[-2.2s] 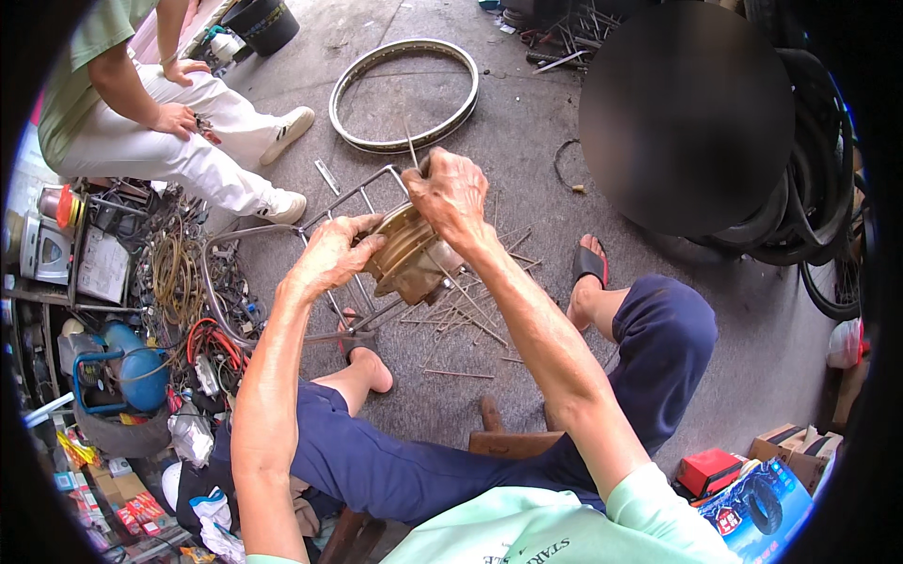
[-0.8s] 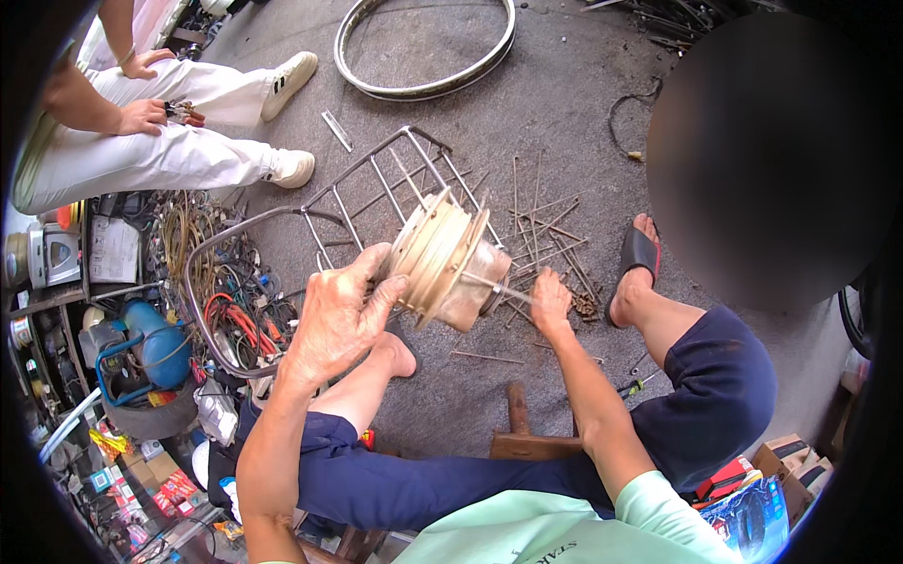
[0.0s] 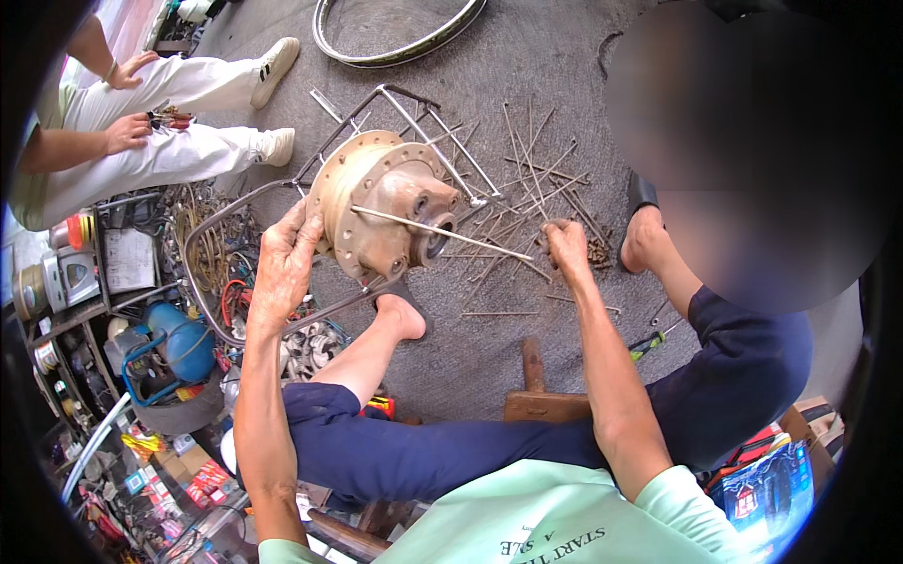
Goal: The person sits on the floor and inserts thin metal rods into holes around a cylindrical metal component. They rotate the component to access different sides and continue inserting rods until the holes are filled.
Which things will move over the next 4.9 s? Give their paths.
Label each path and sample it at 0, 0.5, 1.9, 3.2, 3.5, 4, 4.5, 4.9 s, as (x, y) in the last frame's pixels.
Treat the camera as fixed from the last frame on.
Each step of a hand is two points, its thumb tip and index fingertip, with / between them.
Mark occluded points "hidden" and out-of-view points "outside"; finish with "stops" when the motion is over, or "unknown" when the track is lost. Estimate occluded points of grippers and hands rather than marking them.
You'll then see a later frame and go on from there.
gold metal wheel hub: (384, 204) (376, 195) (388, 208) (359, 238) (359, 238) (357, 245) (404, 213) (421, 208)
thin metal spoke: (542, 209) (544, 210) hidden (532, 258) (499, 166) hidden hidden hidden
left hand: (321, 219)/(326, 197) (316, 201)/(329, 189) (420, 267)/(390, 204) (477, 350)/(484, 340) (477, 322)/(480, 321) (330, 217)/(353, 236) (407, 217)/(362, 176) (414, 189)/(379, 153)
right hand: (545, 226)/(543, 233) (554, 229)/(549, 239) (558, 181)/(577, 178) (671, 78)/(641, 119) (433, 235)/(448, 242) (407, 52)/(401, 46) (419, 84)/(434, 85) (455, 119)/(459, 129)

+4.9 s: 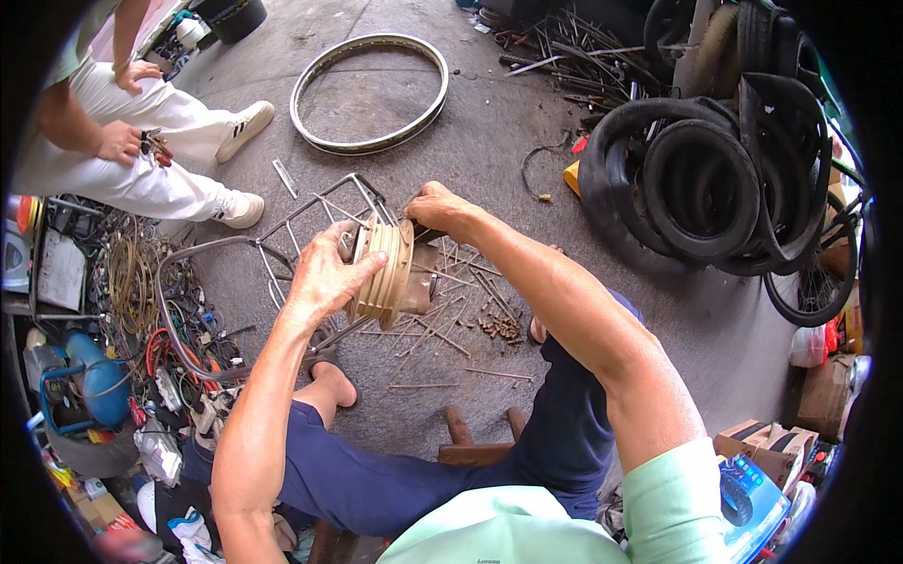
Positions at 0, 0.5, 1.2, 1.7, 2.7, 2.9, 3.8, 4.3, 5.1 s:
thin metal spoke: hidden hidden (450, 219) (443, 217) (418, 209) (435, 226) (395, 172) (355, 168) (369, 185)
left hand: (382, 260)/(350, 228) (369, 264)/(339, 215) (372, 272)/(352, 239) (378, 274)/(362, 245) (367, 213)/(361, 235) (372, 203)/(369, 222) (368, 213)/(373, 224) (368, 207)/(374, 212) (337, 214)/(342, 230)
right hand: (407, 211)/(408, 220) (443, 224)/(445, 228) (469, 261)/(468, 260) (471, 216)/(466, 215) (426, 216)/(442, 215) (448, 220)/(453, 217) (398, 184)/(399, 183) (373, 180)/(370, 173) (405, 126)/(413, 144)

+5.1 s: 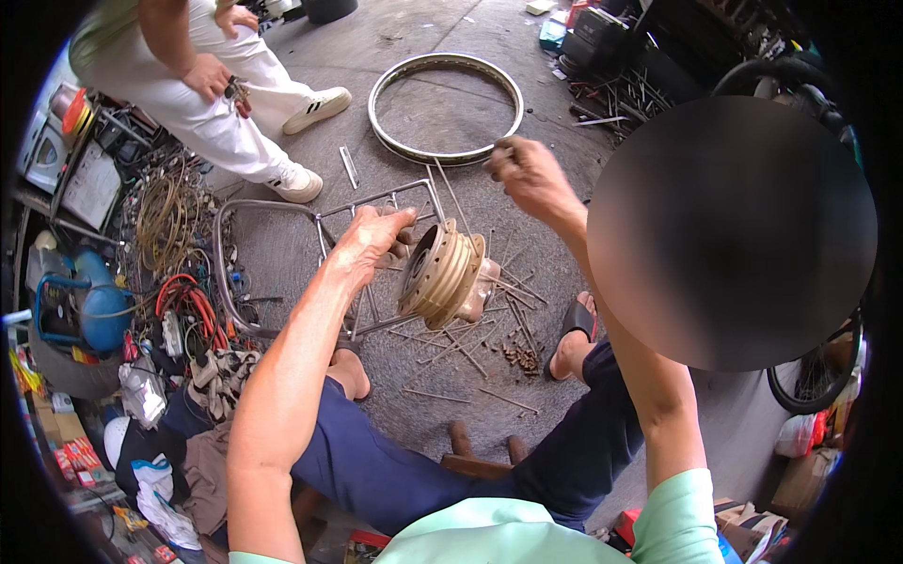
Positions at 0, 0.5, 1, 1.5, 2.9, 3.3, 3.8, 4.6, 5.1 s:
thin metal spoke: hidden (543, 235) (548, 184) (470, 198) (370, 249) (389, 238) (408, 243) (446, 248) (482, 256)
thin metal spoke: hidden hidden (313, 380) (268, 391) (344, 277) (327, 306) (340, 308) (351, 306) (350, 310)
left hand: (414, 211)/(412, 228) (410, 230)/(407, 243) (421, 383)/(421, 344) (393, 390)/(398, 345) (340, 227)/(346, 235) (344, 222)/(345, 243) (367, 223)/(364, 236) (407, 239)/(395, 244) (418, 234)/(406, 245)
right hand: (495, 150)/(495, 168) (571, 149)/(561, 196) (552, 182)/(548, 173) (453, 186)/(478, 182) (408, 252)/(403, 240) (474, 234)/(459, 221) (477, 247)/(476, 247) (521, 255)/(515, 248) (551, 256)/(540, 255)

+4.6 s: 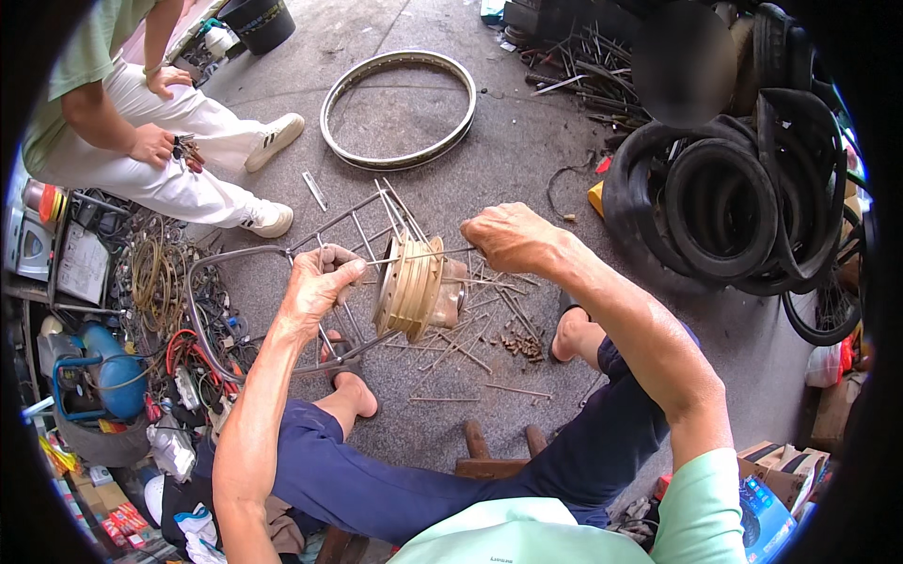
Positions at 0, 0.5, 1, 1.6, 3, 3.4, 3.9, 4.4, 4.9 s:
thin metal spoke: (416, 255) (457, 255) (452, 224) stops
thin metal spoke: (326, 338) (327, 341) hidden hidden (429, 294) (426, 296) (407, 284) (446, 296) (434, 296)
left hand: (365, 260)/(357, 267) (377, 253)/(369, 264) (287, 216)/(346, 234) (514, 396)/(531, 329) (390, 282)/(398, 265) (395, 298)/(392, 278) (385, 284)/(381, 262) (382, 271)/(384, 266) (382, 278)/(389, 265)
right hand: (491, 249)/(485, 242) (524, 243)/(512, 244) (453, 263)/(453, 255) (463, 338)/(442, 319) (453, 316)/(464, 315) (449, 317)/(456, 314) (438, 304)/(439, 302) (516, 308)/(507, 301) (508, 320)/(498, 310)

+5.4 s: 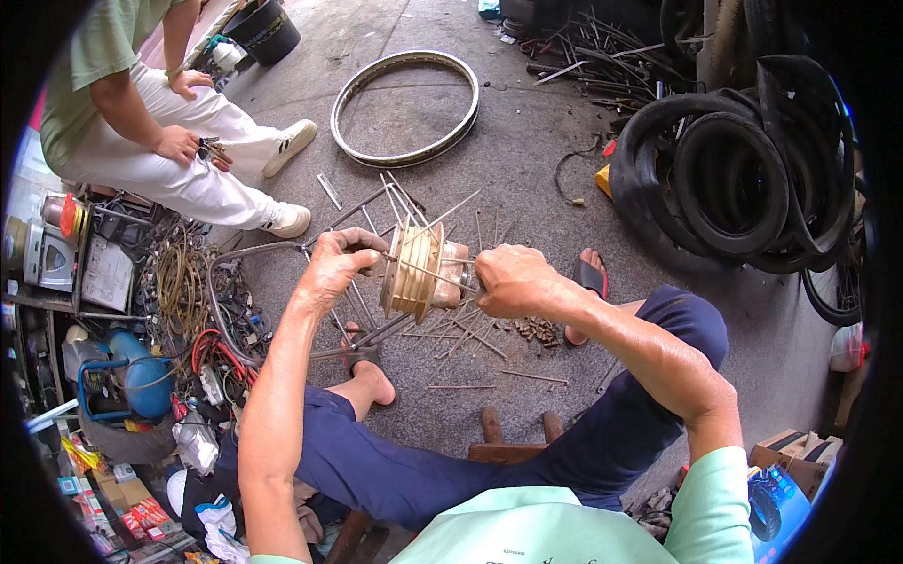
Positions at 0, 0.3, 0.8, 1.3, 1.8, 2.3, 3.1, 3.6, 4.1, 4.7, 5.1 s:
thin metal spoke: (429, 274) (416, 266) (352, 246) (347, 234) (343, 237) (351, 219) (338, 225) (355, 219) (365, 215) stops
left hand: (376, 255)/(385, 247) (353, 238)/(357, 230) (302, 234)/(298, 221) (351, 223)/(360, 231) (337, 212)/(357, 220) (366, 182)/(370, 188) (381, 226)/(383, 239) (379, 223)/(382, 235) (345, 183)/(368, 204) (336, 171)/(373, 192) (341, 172)/(377, 194)
right hand: (487, 294)/(498, 288) (478, 294)/(489, 290) (476, 302)/(479, 294) (482, 275)/(480, 270) (441, 233)/(441, 225) (448, 225)/(447, 221) (435, 204)/(432, 198) (414, 214)/(420, 209) (434, 210)/(439, 206) (424, 214)/(417, 203) (454, 198)/(455, 198)

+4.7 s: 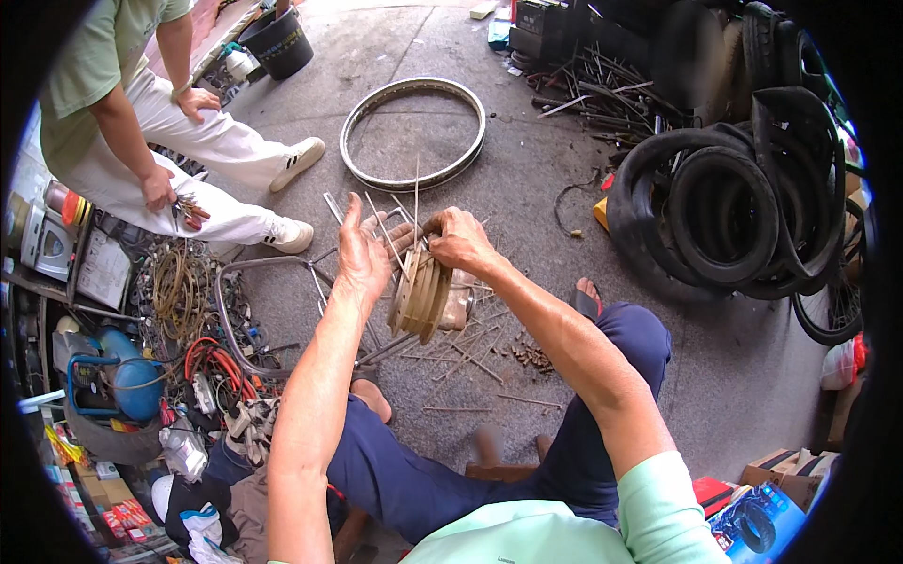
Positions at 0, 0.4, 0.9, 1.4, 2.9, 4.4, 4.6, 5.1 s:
thin metal spoke: (462, 235) (462, 235) (462, 235) (462, 235) (439, 236) (448, 238) hidden hidden
left hand: (353, 192)/(383, 215) (357, 194)/(387, 217) (335, 217)/(361, 234) (318, 229)/(345, 243) (408, 263)/(408, 263) (415, 262)/(415, 263) (425, 270)/(420, 266) (429, 275)/(424, 270)
right hand: (433, 240)/(426, 229) (463, 226)/(463, 226) (495, 298)/(493, 294) (515, 272)/(514, 270) (457, 229)/(453, 225) (474, 244)/(475, 242) (424, 229)/(424, 226) (443, 231)/(444, 226)

